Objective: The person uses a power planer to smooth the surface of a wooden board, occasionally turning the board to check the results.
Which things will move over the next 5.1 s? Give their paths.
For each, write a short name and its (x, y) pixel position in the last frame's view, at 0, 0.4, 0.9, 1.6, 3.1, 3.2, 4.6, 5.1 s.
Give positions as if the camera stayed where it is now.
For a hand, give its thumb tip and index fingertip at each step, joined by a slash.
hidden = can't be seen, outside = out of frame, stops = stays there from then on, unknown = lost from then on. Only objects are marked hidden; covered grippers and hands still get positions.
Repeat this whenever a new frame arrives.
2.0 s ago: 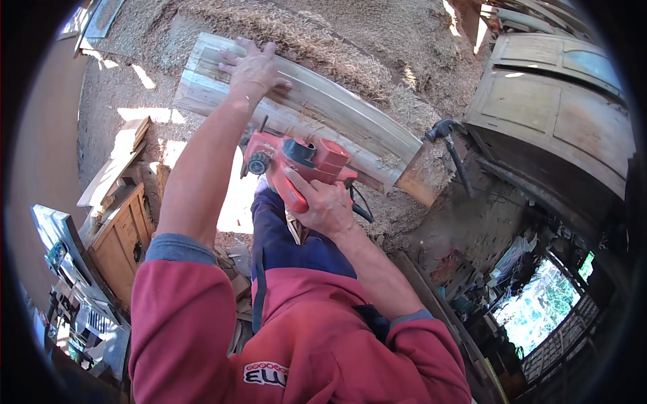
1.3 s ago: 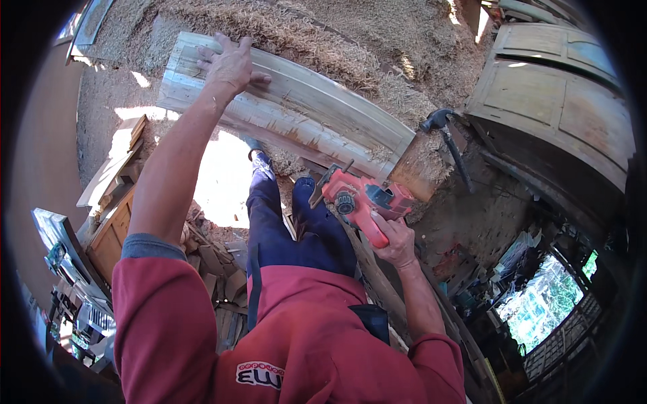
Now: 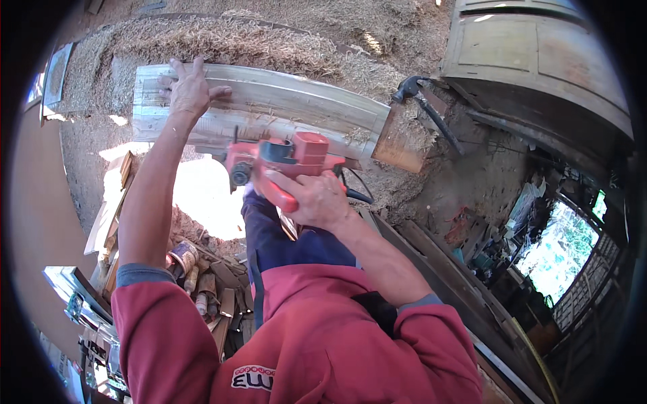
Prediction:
red electric planer: (283, 165) (351, 182) (337, 178) (224, 155) (370, 221) (373, 221) (384, 222) (382, 222)
pale wooden board: (261, 111) (261, 112) (260, 112) (258, 104) (254, 102) (250, 101) (266, 89) (262, 104)
left hand: (227, 89)/(199, 57) (226, 89)/(198, 58) (229, 89)/(200, 58) (237, 84)/(211, 57) (247, 134)/(259, 137) (248, 132)/(261, 138) (243, 94)/(248, 104) (229, 115)/(199, 125)
right hand: (281, 203)/(266, 173) (362, 220)/(356, 191) (352, 220)/(343, 189) (219, 196)/(203, 164) (359, 246)/(369, 214) (366, 247)/(376, 216) (378, 249)/(387, 233) (390, 252)/(394, 240)

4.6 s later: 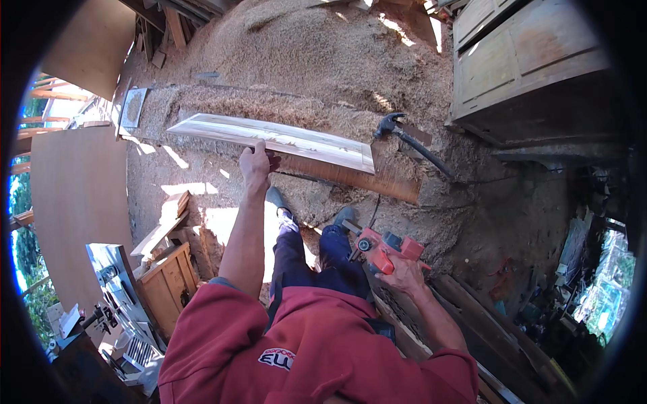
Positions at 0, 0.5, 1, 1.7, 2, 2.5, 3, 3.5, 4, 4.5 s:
red electric planer: (384, 250) (377, 247) (366, 213) (352, 207) (336, 202) (293, 196) (361, 209) (355, 205) (334, 200) (285, 191)
pale wooden board: (278, 139) (280, 153) (280, 152) (278, 151) (278, 150) (282, 154) (280, 154) (281, 153) (279, 152) (276, 150)
left hand: (259, 141)/(265, 149) (256, 159)/(236, 166) (282, 140)/(257, 113) unknown
right hand: (378, 276)/(389, 262) (386, 275)/(388, 263) (374, 244)/(371, 219) (362, 239)/(355, 213) (347, 233)/(339, 207) (290, 229)/(283, 203) (366, 243)/(362, 217) (363, 238)/(358, 212) (343, 232)/(335, 207) (287, 222)/(278, 197)

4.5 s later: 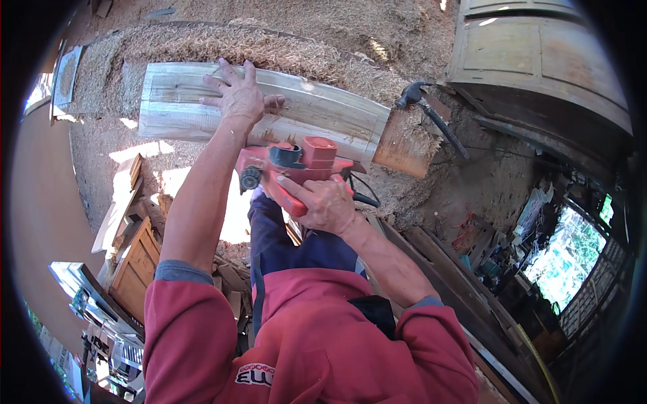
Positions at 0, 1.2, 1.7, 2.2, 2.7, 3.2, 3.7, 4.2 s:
red electric planer: (290, 170) (411, 232) (406, 230) (405, 231) (405, 226) (409, 229) (398, 235) (372, 235)
pale wooden board: (265, 106) (256, 106) (258, 71) (252, 82) (254, 88) (198, 81) (270, 114) (275, 110)
left hand: (280, 98)/(250, 61) (257, 131)/(262, 132) (260, 57)/(250, 73) (248, 72)/(240, 91) (242, 73)/(245, 88) (199, 96)/(193, 102) (267, 142)/(262, 145) (183, 128)/(179, 132)
right hand: (293, 210)/(282, 180) (399, 251)/(410, 224) (398, 252)/(410, 228) (396, 252)/(406, 230) (397, 247)/(407, 229) (402, 248)/(413, 223) (398, 262)/(406, 236) (381, 268)/(384, 246)

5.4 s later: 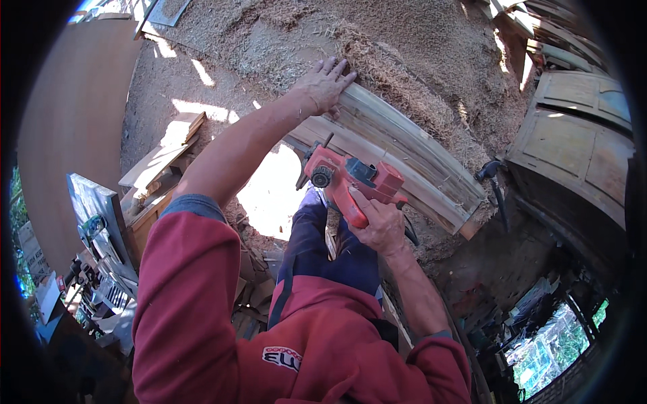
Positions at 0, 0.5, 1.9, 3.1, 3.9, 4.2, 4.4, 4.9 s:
red electric planer: (351, 180) (316, 159) (343, 180) (276, 148) (436, 285) (446, 292) (447, 289) (453, 285)
pale wooden board: (389, 146) (385, 153) (378, 148) (385, 150) (391, 150) (404, 152) (425, 153) (426, 140)
left hand: (334, 111)/(350, 71) (337, 107)/(354, 74) (333, 106)/(353, 72) (336, 107)/(353, 71) (361, 167)/(367, 173) (395, 147)/(391, 160) (418, 121)/(411, 135) (416, 110)/(410, 134)
right hand: (349, 218)/(352, 189) (313, 200)/(309, 162) (336, 218)/(336, 185) (234, 175)/(248, 164) (422, 310)/(441, 285) (437, 313)/(456, 292) (438, 311)/(456, 290) (439, 304)/(459, 283)

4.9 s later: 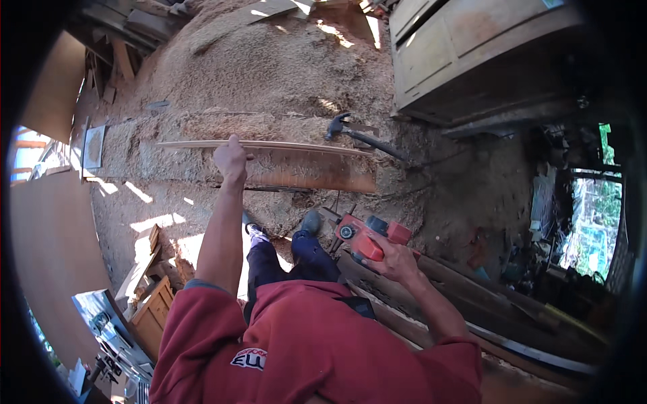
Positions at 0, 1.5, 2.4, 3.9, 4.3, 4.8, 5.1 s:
red electric planer: (368, 237) (332, 232) (285, 203) (229, 214) (286, 204) (261, 203) (248, 202)
pale wooden board: (261, 146) (203, 168) hidden (202, 169) stops
left hand: (235, 133)/(244, 150) (236, 194)/(240, 196) unknown
right hand: (366, 261)/(374, 232) (345, 260)/(345, 244) (300, 230)/(288, 207) (240, 243)/(225, 222) (306, 230)/(291, 207) (280, 228)/(262, 205) (265, 228)/(249, 206)

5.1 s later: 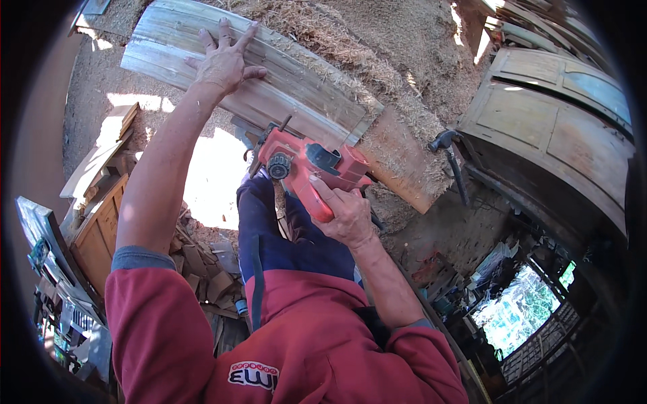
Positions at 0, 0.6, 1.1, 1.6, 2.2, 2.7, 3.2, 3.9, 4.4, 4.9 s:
red electric planer: (311, 169) (242, 137) (328, 213) (400, 251) (390, 248) (395, 251) (392, 251) (396, 253) (397, 245) (395, 246)
pale wooden board: (250, 77) (257, 73) (245, 72) (251, 66) (262, 43) (264, 43) (266, 48) (215, 67) (162, 36) (157, 33)
left hand: (262, 68)/(256, 25) (243, 60)/(249, 51) (213, 107)/(214, 112) (302, 110)/(297, 131) (317, 69)/(300, 92) (309, 63)/(299, 91) (311, 67)/(301, 94) (179, 97)/(194, 97) (115, 71)/(137, 66) (109, 76)/(130, 72)
right hand: (317, 211)/(314, 178) (235, 184)/(229, 142) (321, 251)/(335, 227) (393, 273)/(409, 251) (381, 268)/(396, 243) (382, 270)/(398, 245) (380, 269)/(395, 243) (386, 271)/(400, 246) (390, 262)/(403, 240) (388, 264)/(402, 239)

